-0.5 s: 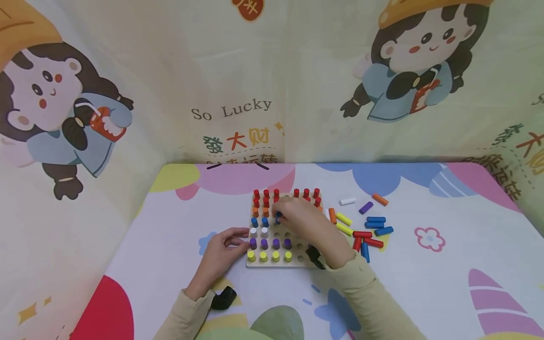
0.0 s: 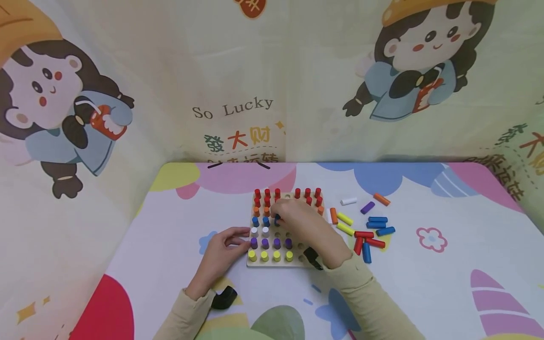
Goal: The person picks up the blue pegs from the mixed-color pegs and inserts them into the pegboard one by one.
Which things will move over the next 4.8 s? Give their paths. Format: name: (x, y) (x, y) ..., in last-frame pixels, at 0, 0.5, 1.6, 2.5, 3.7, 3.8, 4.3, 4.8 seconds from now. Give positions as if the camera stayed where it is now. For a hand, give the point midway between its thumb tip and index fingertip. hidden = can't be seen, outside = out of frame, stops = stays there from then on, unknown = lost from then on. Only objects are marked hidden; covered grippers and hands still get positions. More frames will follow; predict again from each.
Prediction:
right hand: (273, 225) (272, 225) (274, 228) (276, 225) (318, 221) (322, 222) (339, 223) (354, 225)

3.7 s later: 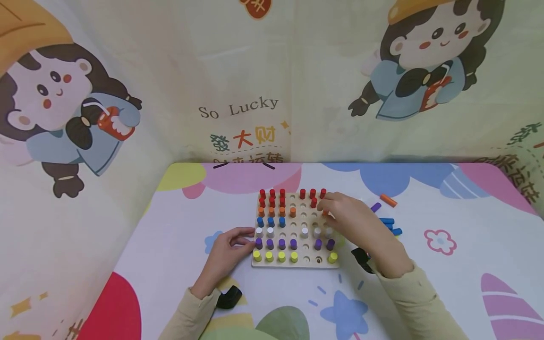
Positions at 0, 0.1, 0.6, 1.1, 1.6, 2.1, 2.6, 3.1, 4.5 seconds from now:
blue peg: (388, 227) (388, 227) (388, 227) (388, 227) (388, 227) (388, 227) (388, 227) (381, 225) (370, 217)
right hand: (322, 221) (326, 222) (344, 223) (359, 226) (369, 229) (373, 228) (379, 228) (378, 230) (363, 220)

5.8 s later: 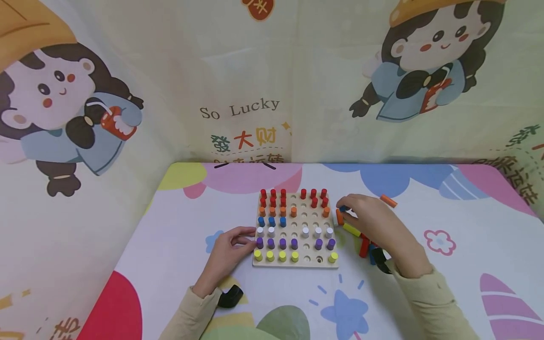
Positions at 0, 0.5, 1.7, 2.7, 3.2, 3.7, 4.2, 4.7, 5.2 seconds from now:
blue peg: (346, 210) (333, 210) (303, 214) (295, 219) stops
right hand: (341, 216) (329, 218) (301, 219) (291, 225) (292, 228) (291, 229) (297, 226) (316, 222) (340, 217)

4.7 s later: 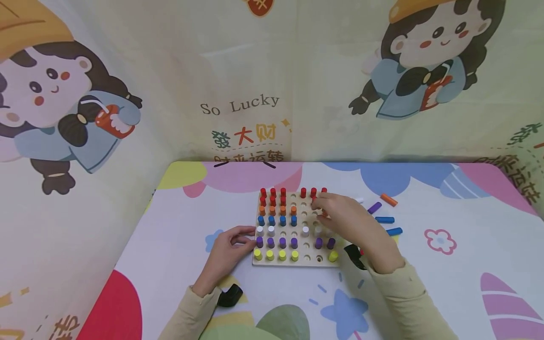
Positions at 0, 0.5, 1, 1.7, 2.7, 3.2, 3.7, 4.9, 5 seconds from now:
blue peg: (394, 231) hidden hidden hidden (392, 232) (390, 227) (377, 222) (345, 211) (343, 211)
right hand: (316, 221) (340, 216) (358, 219) (377, 232) (388, 240) (384, 235) (370, 232) (341, 222) (340, 221)

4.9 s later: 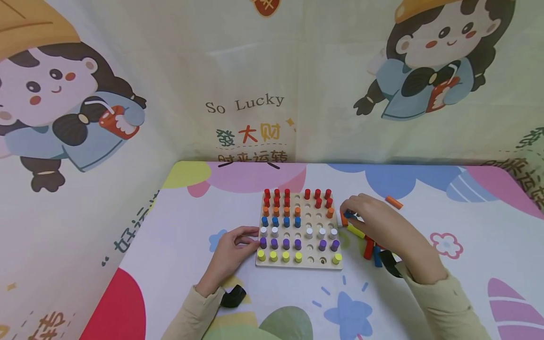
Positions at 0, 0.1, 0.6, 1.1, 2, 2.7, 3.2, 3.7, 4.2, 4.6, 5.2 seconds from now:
blue peg: (349, 213) (348, 213) (339, 214) (330, 215) (318, 216) (312, 217) (309, 221) stops
right hand: (345, 224) (344, 223) (337, 223) (330, 224) (317, 222) (310, 224) (306, 227) (307, 229) (306, 229) (312, 227) (331, 226)

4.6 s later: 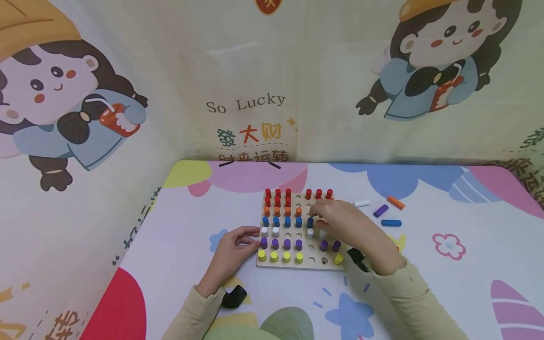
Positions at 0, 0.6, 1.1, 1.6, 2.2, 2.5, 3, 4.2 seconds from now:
right hand: (313, 227) (332, 226) (347, 227) (356, 229) (371, 232) (377, 230) (382, 232) (382, 229)

